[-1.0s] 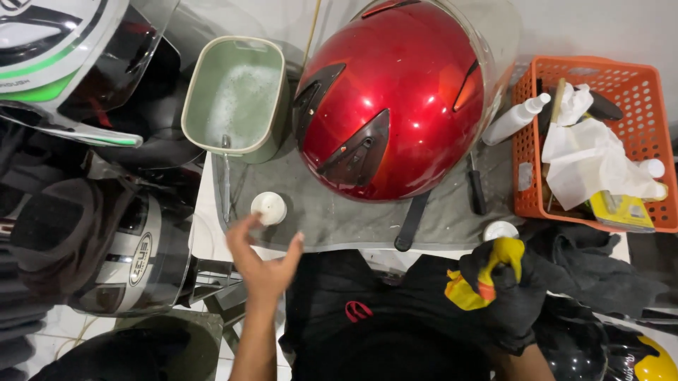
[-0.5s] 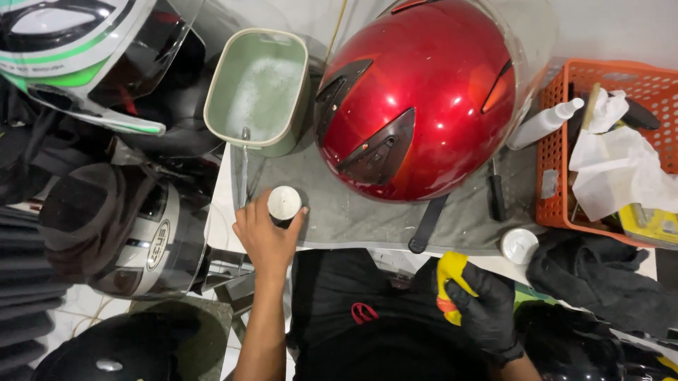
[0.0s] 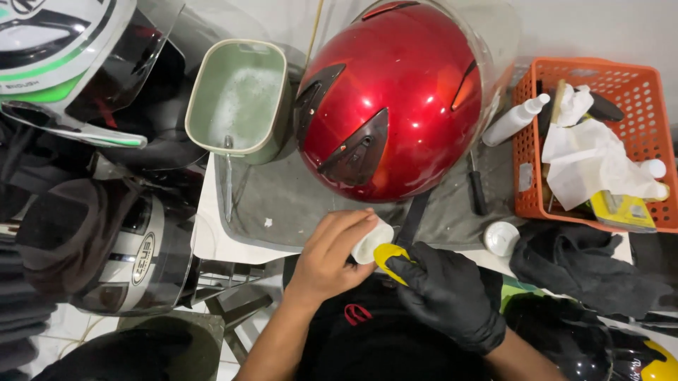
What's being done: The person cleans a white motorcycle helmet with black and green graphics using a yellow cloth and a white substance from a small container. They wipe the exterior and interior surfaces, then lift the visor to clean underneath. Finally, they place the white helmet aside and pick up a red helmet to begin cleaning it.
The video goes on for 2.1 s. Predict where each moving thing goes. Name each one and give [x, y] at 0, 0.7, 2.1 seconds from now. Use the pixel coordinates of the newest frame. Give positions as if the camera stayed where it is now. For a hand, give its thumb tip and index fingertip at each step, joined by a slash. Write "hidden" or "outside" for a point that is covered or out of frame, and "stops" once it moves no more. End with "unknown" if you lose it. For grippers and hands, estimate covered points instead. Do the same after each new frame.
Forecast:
small white container: [372, 241] [387, 243] [314, 216]
yellow cloth: [392, 261] [405, 258] [400, 212]
red motorcycle helmet: [395, 102] [395, 102] [409, 94]
left hand: [377, 246]/[372, 220] [389, 245]/[393, 220] [400, 86]/[379, 16]
right hand: [405, 278]/[387, 254] [421, 267]/[406, 250] [398, 209]/[403, 206]

